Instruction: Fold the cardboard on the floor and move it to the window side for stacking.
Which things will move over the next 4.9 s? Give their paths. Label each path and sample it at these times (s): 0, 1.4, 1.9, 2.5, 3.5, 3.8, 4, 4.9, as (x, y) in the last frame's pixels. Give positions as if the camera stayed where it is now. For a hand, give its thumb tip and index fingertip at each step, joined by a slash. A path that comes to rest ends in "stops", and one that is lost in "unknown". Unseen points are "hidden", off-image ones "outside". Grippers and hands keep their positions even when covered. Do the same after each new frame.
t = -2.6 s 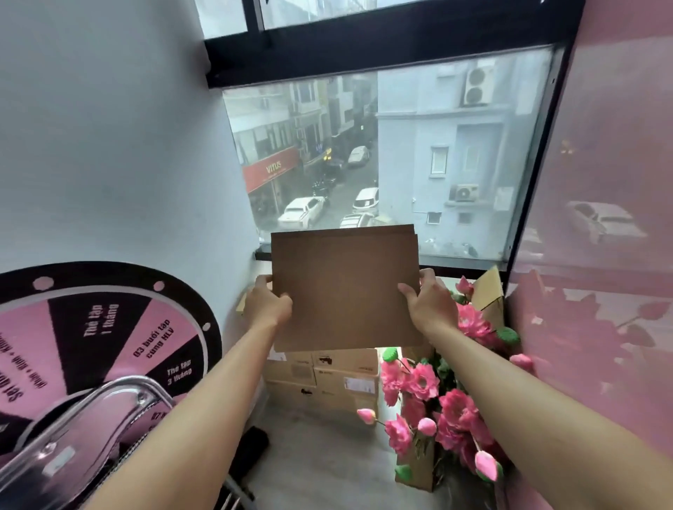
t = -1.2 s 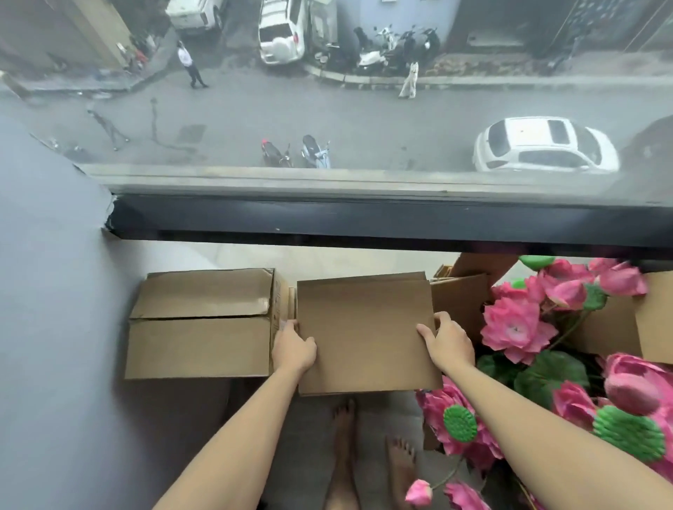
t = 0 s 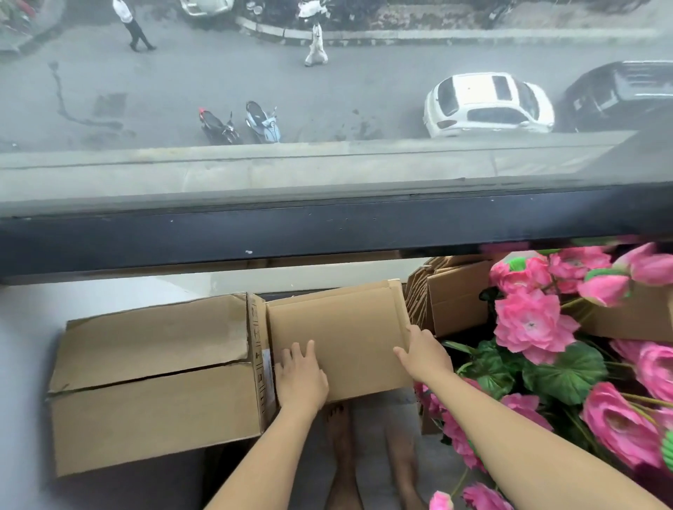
left hand: (319, 366)/(309, 337) outside outside unknown
right hand: (395, 344)/(409, 328) outside outside unknown

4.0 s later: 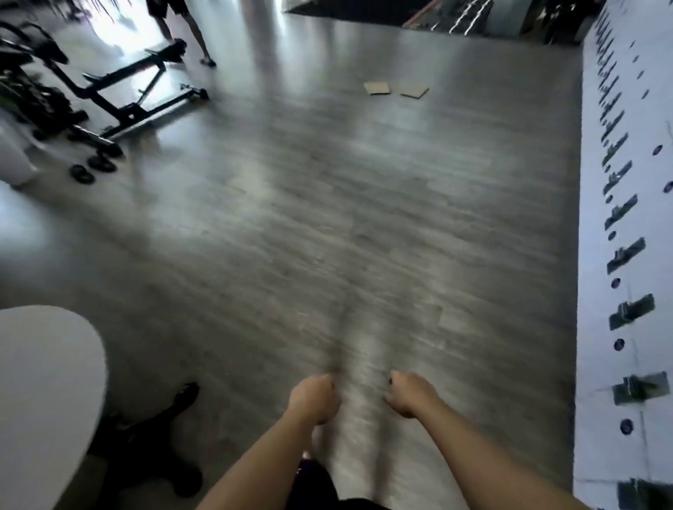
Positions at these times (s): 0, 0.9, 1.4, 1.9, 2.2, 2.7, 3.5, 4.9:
left hand: (334, 393)/(330, 390) (375, 176)/(371, 180) (382, 122)/(379, 127) (411, 80)/(409, 86) (421, 55)/(418, 61) (419, 39)/(416, 44) (437, 13)/(434, 17) (428, 9)/(426, 14)
right hand: (384, 392)/(394, 388) (398, 182)/(405, 186) (404, 121)/(409, 125) (425, 86)/(430, 90) (435, 62)/(438, 67) (432, 41)/(436, 45) (447, 16)/(449, 20) (436, 8)/(435, 12)

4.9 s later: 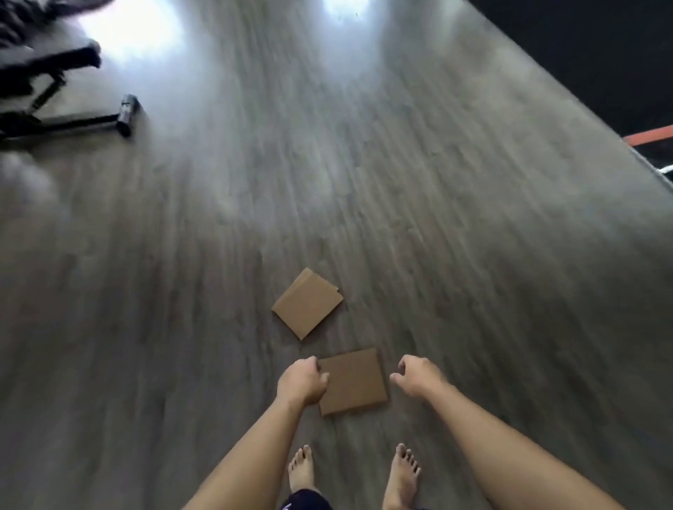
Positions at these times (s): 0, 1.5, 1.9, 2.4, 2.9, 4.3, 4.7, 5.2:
folded brown cardboard sheet: (351, 381) (348, 380) (355, 378) (370, 283) outside hidden hidden hidden
left hand: (327, 370)/(318, 369) (327, 393)/(314, 389) (325, 386)/(316, 382) (324, 285)/(312, 278) (185, 13)/outside unknown
right hand: (388, 373)/(397, 369) (370, 382)/(384, 376) (384, 379)/(392, 376) (418, 279)/(426, 274) outside unknown

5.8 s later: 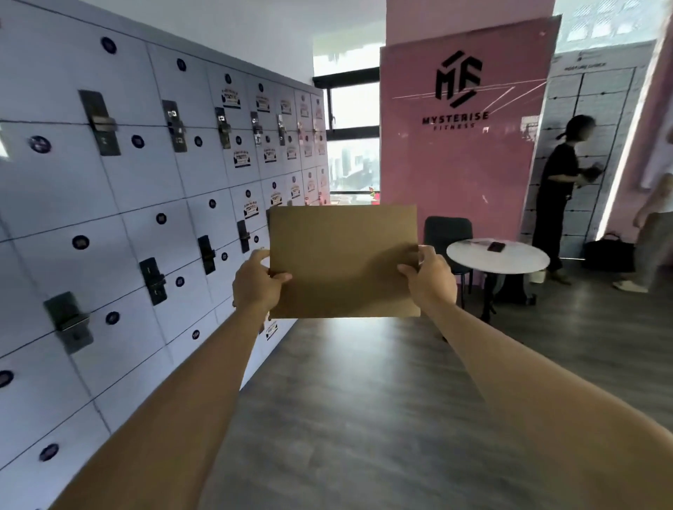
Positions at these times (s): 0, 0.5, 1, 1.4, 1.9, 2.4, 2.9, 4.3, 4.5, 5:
folded brown cardboard sheet: (344, 261) (380, 213) (339, 198) (352, 201) (354, 194) (351, 193) (355, 186) (351, 185) (351, 187) (351, 193)
left hand: (291, 268)/(271, 250) (349, 221)/(339, 212) (318, 201)/(310, 196) (335, 205)/(329, 203) (339, 199)/(334, 198) (340, 196)/(336, 195) (344, 190)/(341, 189) (343, 189)/(340, 188) (343, 191)/(340, 191) (344, 197)/(342, 197)
right hand: (401, 260)/(416, 247) (415, 214)/(426, 206) (363, 198)/(368, 194) (372, 202)/(378, 199) (369, 196)/(373, 193) (364, 194)/(368, 192) (366, 189)/(369, 188) (360, 186)/(362, 187) (359, 188)/(361, 190) (359, 196)/(362, 197)

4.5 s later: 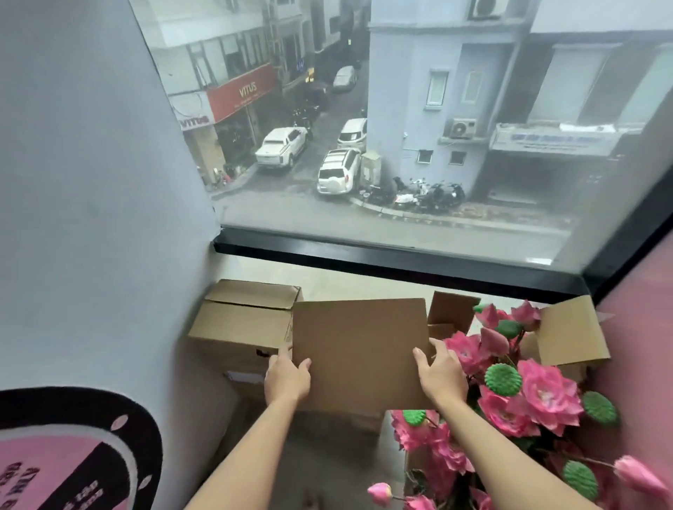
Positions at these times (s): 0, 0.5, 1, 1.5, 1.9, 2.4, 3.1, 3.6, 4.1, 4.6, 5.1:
folded brown cardboard sheet: (361, 354) (353, 317) (350, 327) (357, 332) (343, 331) (343, 317) (353, 333) hidden hidden hidden hidden
left hand: (305, 358)/(290, 345) (314, 319)/(306, 311) (319, 335)/(313, 327) (339, 347)/(339, 333) (324, 355)/(323, 336) (343, 332)/(342, 321) (431, 457)/(431, 447) outside unknown
right hand: (416, 347)/(429, 339) (399, 325)/(412, 324) (390, 336)/(397, 335) (395, 350)/(410, 350) (373, 349)/(384, 348) (391, 341)/(402, 339) outside outside unknown

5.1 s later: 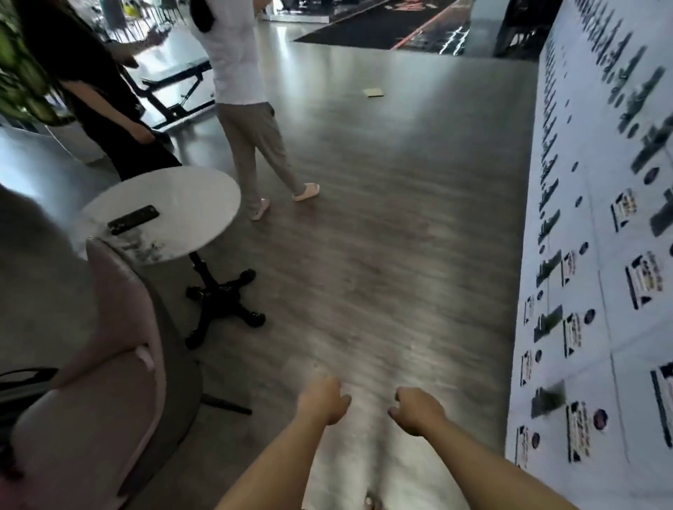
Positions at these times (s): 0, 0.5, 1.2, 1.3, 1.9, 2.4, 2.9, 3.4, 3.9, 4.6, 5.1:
left hand: (350, 388)/(337, 382) (330, 267)/(324, 271) (352, 172)/(348, 177) (354, 161)/(349, 166) (347, 116)/(345, 119) (360, 88)/(356, 92) (346, 70)/(344, 73) (343, 56)/(342, 61) (333, 50)/(330, 53) (331, 40)/(330, 43) (339, 33)/(338, 37)
right hand: (391, 399)/(398, 395) (360, 274)/(369, 276) (371, 178)/(376, 181) (371, 165)/(375, 170) (359, 119)/(364, 123) (370, 91)/(374, 95) (355, 72)/(359, 75) (351, 61)/(353, 64) (340, 53)/(343, 55) (338, 42)/(341, 45) (347, 35)/(350, 39)

